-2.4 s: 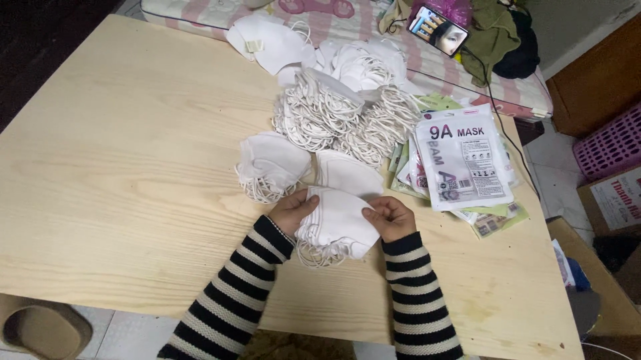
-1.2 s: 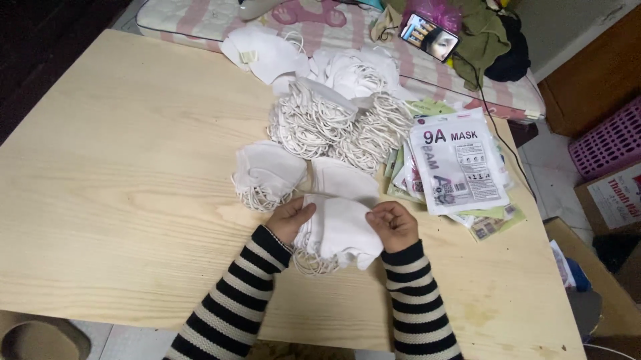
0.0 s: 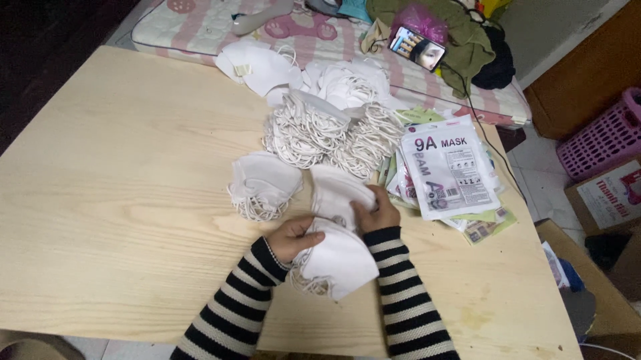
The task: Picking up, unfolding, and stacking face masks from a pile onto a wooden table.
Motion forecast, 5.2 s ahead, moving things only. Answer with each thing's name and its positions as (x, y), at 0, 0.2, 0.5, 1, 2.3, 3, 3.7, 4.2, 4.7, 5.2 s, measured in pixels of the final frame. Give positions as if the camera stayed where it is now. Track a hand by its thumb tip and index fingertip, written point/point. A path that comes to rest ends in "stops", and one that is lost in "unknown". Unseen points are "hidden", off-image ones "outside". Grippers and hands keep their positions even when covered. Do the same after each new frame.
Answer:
stack of white face masks: (335, 258) (334, 247) (330, 242) (328, 240) stops
left hand: (327, 233)/(334, 222) (321, 221)/(326, 210) (315, 218)/(313, 202) (313, 215)/(314, 206) (315, 220)/(312, 191) (306, 206)/(311, 206) (313, 214)/(313, 214) stops
right hand: (354, 202)/(367, 188) (363, 194)/(383, 181) (364, 200)/(386, 181) (386, 191)/(394, 193) (361, 202)/(382, 182) (360, 210)/(370, 203) (365, 203)/(380, 192) (374, 197)/(382, 196) (364, 198)/(375, 191) (360, 198)/(371, 191)

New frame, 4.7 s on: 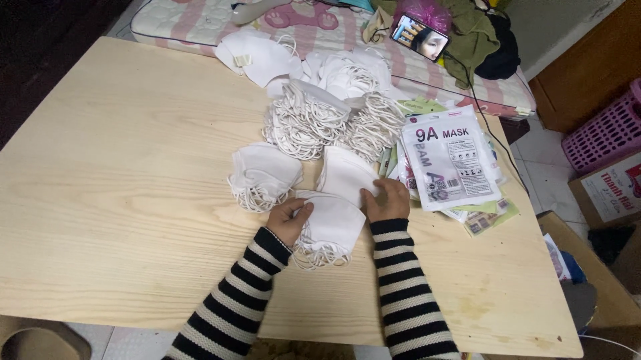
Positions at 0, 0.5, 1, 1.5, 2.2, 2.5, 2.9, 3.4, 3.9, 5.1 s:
stack of white face masks: (329, 227) (328, 228) (327, 227) (327, 229) (329, 230) (329, 230) (328, 232) (335, 225) (340, 201) (302, 211)
white face mask: hidden (348, 176) (357, 178) (333, 220) hidden hidden hidden hidden hidden hidden
white face mask: hidden hidden hidden hidden hidden hidden (345, 177) (385, 176) (397, 190) hidden
left hand: (310, 203)/(313, 202) (311, 204)/(313, 203) (309, 202)/(311, 202) (306, 201)/(312, 206) (311, 205)/(313, 208) (314, 205)/(315, 209) (315, 206)/(316, 209) (317, 199)/(319, 201) (327, 184)/(328, 178) (274, 195)/(279, 189)
right hand: (365, 189)/(376, 182) (361, 189)/(372, 183) (390, 182)/(397, 182) (354, 212)/(357, 206) (360, 192)/(368, 187) (363, 190)/(368, 188) (355, 192)/(363, 187) (405, 186)/(422, 188) (406, 188)/(422, 182) (346, 206)/(358, 180)

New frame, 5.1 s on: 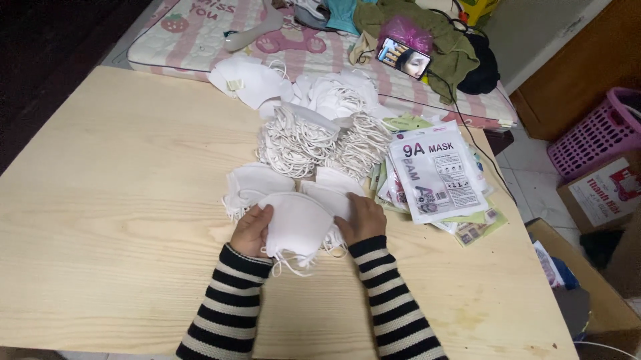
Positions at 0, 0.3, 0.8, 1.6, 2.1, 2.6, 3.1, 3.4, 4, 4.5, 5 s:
stack of white face masks: (295, 226) (315, 235) (311, 232) (311, 233) (287, 219) (307, 234) (302, 233) (313, 238) (312, 250) (310, 243) (311, 240)
left hand: (268, 211)/(272, 205) (293, 214)/(297, 209) (289, 213)/(294, 208) (290, 212)/(296, 208) (266, 203)/(273, 195) (287, 213)/(291, 208) (285, 214)/(290, 207) (290, 214)/(297, 208) (298, 224)/(304, 217) (291, 219)/(297, 213) (293, 218)/(298, 211)
right hand: (338, 220)/(349, 194) (341, 214)/(348, 199) (388, 202)/(394, 201) (328, 218)/(334, 213) (337, 216)/(349, 198) (349, 206)/(351, 200) (360, 212)/(368, 204) (335, 223)/(338, 219) (341, 211)/(355, 189) (378, 204)/(387, 204) (330, 223)/(337, 222)

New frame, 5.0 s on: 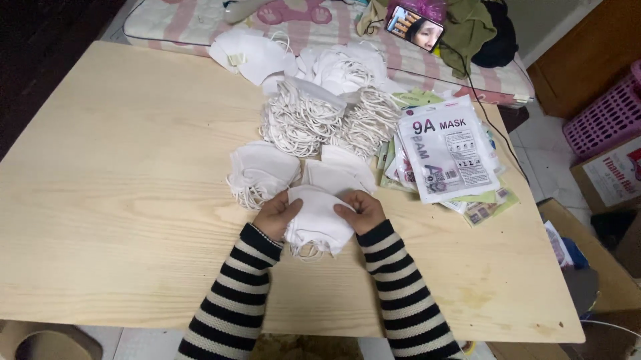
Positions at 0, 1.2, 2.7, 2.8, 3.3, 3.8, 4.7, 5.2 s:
stack of white face masks: (317, 220) (322, 217) (317, 225) (318, 225) (316, 225) (320, 222) (321, 242) (313, 226)
left hand: (300, 198)/(304, 191) (297, 194)/(302, 190) (302, 205)/(303, 192) (303, 206)/(304, 194) (301, 203)/(303, 197) (300, 199)/(304, 193) (310, 219)/(317, 205) (302, 202)/(305, 193)
right hand: (336, 204)/(344, 203) (345, 198)/(350, 193) (364, 184)/(371, 179) (354, 191)/(366, 179) (385, 182)/(392, 184) (353, 205)/(359, 200) (345, 194)/(356, 186) (354, 202)/(365, 196)

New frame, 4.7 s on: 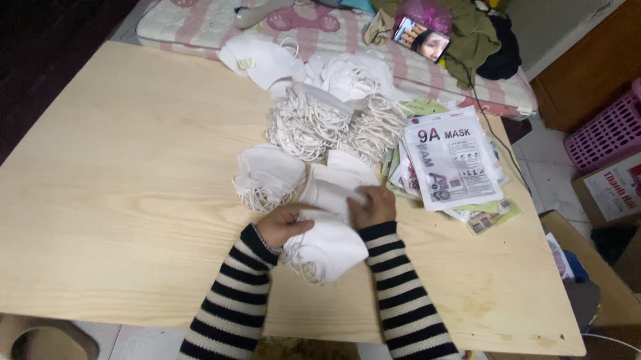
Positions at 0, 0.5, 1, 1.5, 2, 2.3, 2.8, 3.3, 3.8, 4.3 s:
stack of white face masks: (324, 246) (317, 230) (324, 236) (329, 253) (327, 251) (327, 249) (321, 228) (322, 230) (321, 225) (322, 235)
white face mask: hidden hidden hidden hidden (335, 189) (343, 184) (396, 179) (328, 225) hidden hidden
left hand: (314, 223)/(322, 209) (307, 206)/(310, 196) (311, 213)/(315, 201) (316, 231)/(325, 216) (316, 230)/(324, 215) (317, 226)/(324, 210) (306, 207)/(307, 196) (313, 212)/(313, 200) (310, 203)/(310, 191) (307, 212)/(296, 182)
right hand: (349, 199)/(360, 191) (359, 207)/(370, 201) (358, 201)/(360, 202) (346, 201)/(359, 186) (347, 199)/(360, 191) (371, 185)/(376, 181) (419, 190)/(424, 185) (351, 214)/(352, 215) (336, 214)/(334, 193) (344, 251)/(335, 212)

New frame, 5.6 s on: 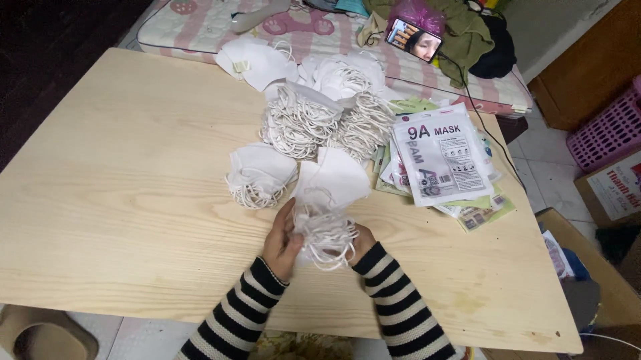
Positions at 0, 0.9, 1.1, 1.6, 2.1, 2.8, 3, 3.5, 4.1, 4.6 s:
stack of white face masks: (324, 231) (314, 217) (312, 218) (310, 220) stops
left hand: (297, 230)/(292, 198) (313, 198)/(309, 186) (306, 203)/(307, 186) (303, 207)/(310, 195) (305, 209)/(311, 196) (307, 210)/(314, 199) (306, 210)/(314, 199) (306, 210)/(313, 200) (306, 208)/(313, 199) (309, 208)/(318, 200)
right hand: (320, 258)/(315, 243) (347, 200)/(343, 189) (341, 207)/(336, 196) (342, 212)/(336, 201) (336, 212)/(333, 195) (338, 215)/(333, 198) (333, 221)/(332, 200) (335, 217)/(330, 202) (334, 216)/(332, 196) (335, 227)/(333, 204)

